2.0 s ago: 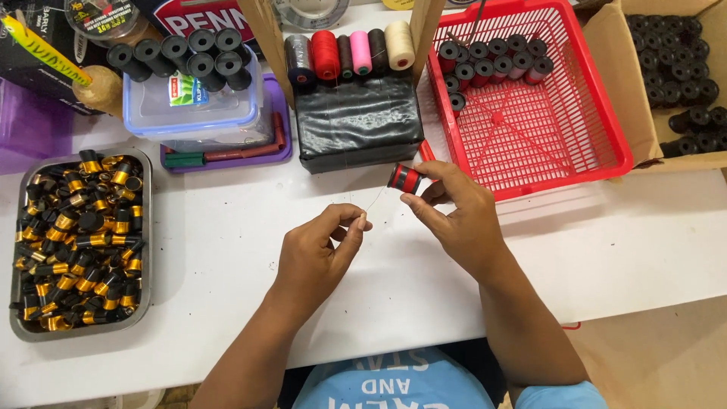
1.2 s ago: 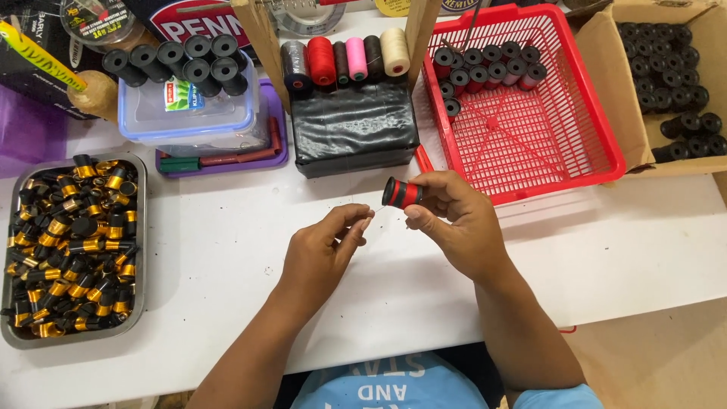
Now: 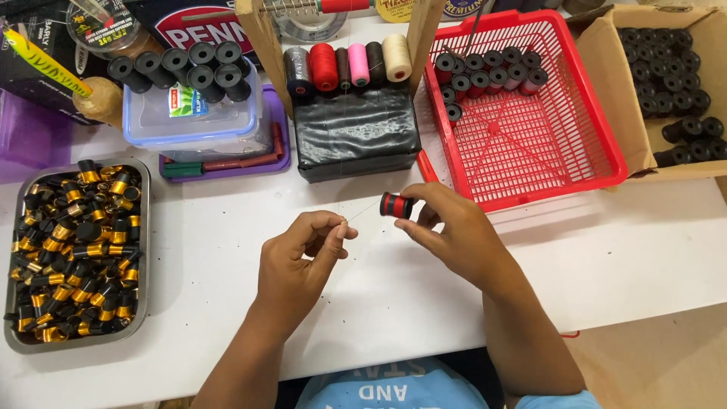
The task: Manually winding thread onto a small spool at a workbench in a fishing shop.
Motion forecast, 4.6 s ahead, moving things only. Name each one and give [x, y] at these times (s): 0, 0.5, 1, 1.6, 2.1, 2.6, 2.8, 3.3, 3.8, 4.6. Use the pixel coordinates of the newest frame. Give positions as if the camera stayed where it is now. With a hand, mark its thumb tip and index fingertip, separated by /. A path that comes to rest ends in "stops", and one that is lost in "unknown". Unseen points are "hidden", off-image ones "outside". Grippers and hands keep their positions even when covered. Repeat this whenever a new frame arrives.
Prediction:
small black spool wound with red thread: [396, 206] [413, 184] [421, 182] [407, 201] [396, 227] [378, 235] [388, 206] [401, 197] [393, 214] [391, 212]
left hand: [344, 229]/[346, 228] [354, 236]/[358, 233] [364, 233]/[368, 230] [372, 235]/[375, 228] [362, 229]/[367, 210] [339, 221]/[341, 212] [348, 230]/[350, 224] [360, 235]/[362, 229] [373, 241]/[372, 214] [374, 240]/[373, 211]
right hand: [401, 227]/[401, 196] [412, 204]/[421, 175] [419, 200]/[431, 171] [418, 204]/[412, 192] [408, 227]/[398, 217] [385, 253]/[383, 227] [389, 225]/[396, 197] [404, 214]/[412, 189] [401, 213]/[395, 206] [396, 214]/[394, 207]

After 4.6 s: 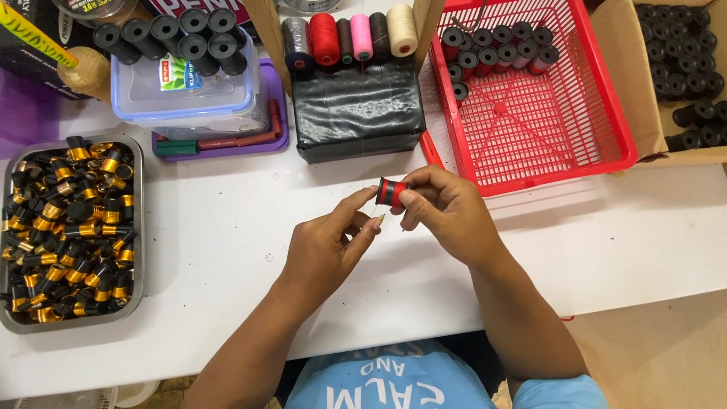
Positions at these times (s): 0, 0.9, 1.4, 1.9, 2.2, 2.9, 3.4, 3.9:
small black spool wound with red thread: [394, 193] [385, 191] [397, 195] [408, 205] [407, 206] [406, 205] [410, 207] [413, 204]
left hand: [377, 221]/[376, 191] [368, 216]/[371, 192] [381, 232]/[385, 195] [387, 245]/[394, 205] [390, 246]/[396, 206] [388, 245]/[394, 203] [387, 247]/[397, 204] [391, 248]/[400, 205]
right hand: [400, 195]/[398, 187] [390, 208]/[388, 170] [392, 208]/[388, 178] [398, 219]/[398, 191] [403, 215]/[401, 197] [404, 215]/[402, 194] [408, 217]/[404, 197] [416, 212]/[412, 199]

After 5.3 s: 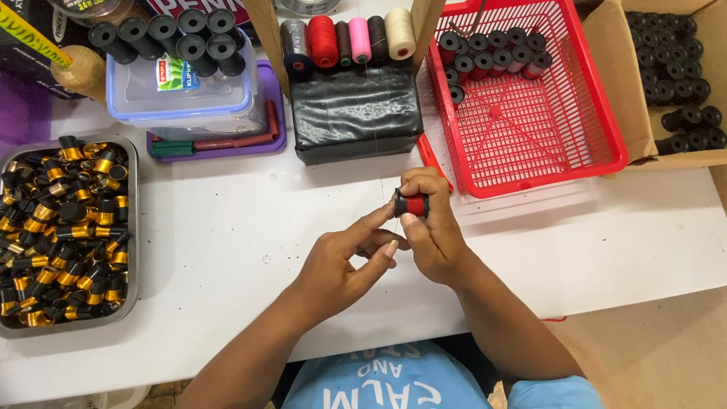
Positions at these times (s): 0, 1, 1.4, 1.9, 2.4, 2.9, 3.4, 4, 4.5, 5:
small black spool wound with red thread: [411, 204] [407, 197] [406, 202] [413, 200] [408, 195] [406, 198] [414, 202] [411, 201] [408, 197] [401, 185]
left hand: [392, 249]/[397, 204] [391, 246]/[396, 201] [383, 243]/[391, 199] [390, 251]/[396, 204] [389, 246]/[395, 198] [387, 247]/[391, 195] [396, 254]/[402, 201] [389, 248]/[397, 198] [389, 249]/[393, 197] [383, 242]/[385, 190]
right hand: [412, 212]/[407, 195] [422, 200]/[397, 164] [397, 216]/[396, 183] [408, 211]/[406, 183] [410, 215]/[405, 158] [402, 213]/[404, 179] [411, 212]/[408, 190] [405, 217]/[403, 169] [417, 214]/[407, 183] [410, 196]/[406, 166]

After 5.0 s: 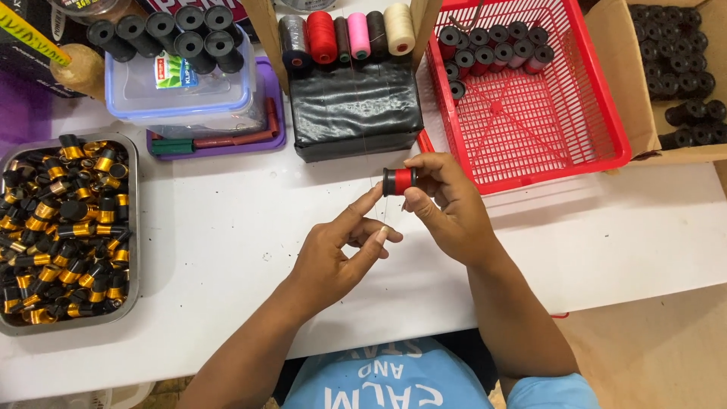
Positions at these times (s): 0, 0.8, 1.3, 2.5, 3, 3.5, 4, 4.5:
small black spool wound with red thread: [400, 182] [392, 185] [392, 184] [410, 169] [388, 225] [386, 200] [411, 166] [407, 181]
left hand: [382, 238]/[383, 187] [378, 232]/[378, 181] [380, 233]/[378, 180] [378, 223]/[373, 172] [359, 207]/[352, 162] [327, 202]/[329, 192] [359, 218]/[363, 215] [368, 214]/[371, 208]
right hand: [409, 192]/[405, 162] [392, 208]/[388, 162] [401, 201]/[389, 167] [419, 186]/[418, 155] [403, 229]/[386, 206] [390, 215]/[386, 187] [417, 185]/[427, 159] [418, 198]/[419, 170]

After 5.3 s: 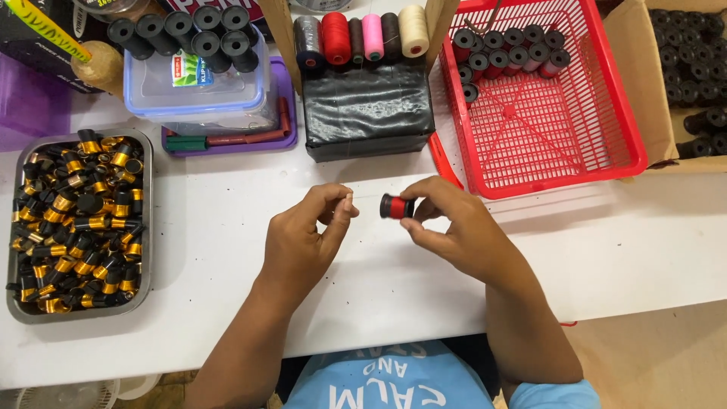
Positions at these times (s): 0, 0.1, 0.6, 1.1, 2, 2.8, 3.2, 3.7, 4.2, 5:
small black spool wound with red thread: [396, 207] [403, 189] [415, 175] [416, 190] [406, 182] [414, 182] [409, 191] [380, 229] [406, 180] [402, 224]
left hand: [347, 204]/[351, 197] [354, 208]/[355, 205] [369, 212]/[371, 210] [370, 215]/[374, 186] [366, 218]/[368, 219] [377, 218]/[376, 197] [372, 216]/[373, 197] [343, 197]/[343, 188] [363, 216]/[364, 214] [365, 214]/[368, 184]
right hand: [404, 226]/[401, 196] [409, 209]/[411, 181] [420, 196]/[430, 170] [430, 208]/[430, 178] [413, 204]/[419, 176] [421, 205]/[428, 176] [421, 216]/[425, 180] [391, 246]/[382, 218] [412, 202]/[417, 176] [418, 241]/[413, 208]

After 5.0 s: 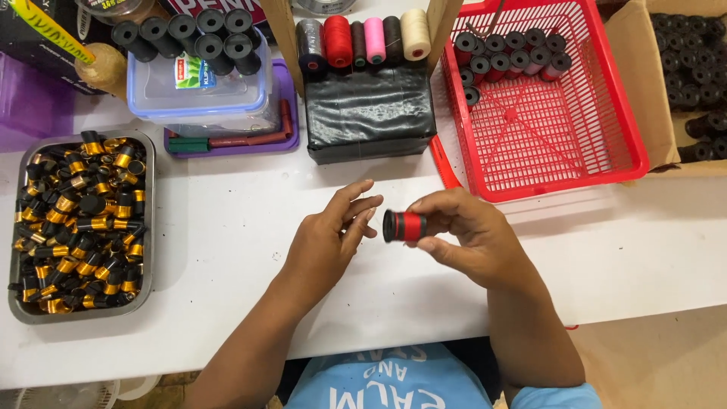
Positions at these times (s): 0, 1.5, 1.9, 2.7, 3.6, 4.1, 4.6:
small black spool wound with red thread: [404, 226] [411, 192] [413, 199] [394, 206] [411, 189] [409, 226] [397, 202]
left hand: [367, 216]/[371, 186] [375, 218]/[380, 196] [373, 217]/[377, 187] [359, 215]/[361, 214] [373, 214]/[374, 201] [369, 215]/[374, 188] [355, 213]/[357, 209]
right hand: [421, 243]/[415, 211] [420, 215]/[426, 183] [426, 219]/[427, 188] [401, 226]/[400, 197] [417, 212]/[428, 181] [425, 245]/[419, 210] [404, 222]/[403, 192]

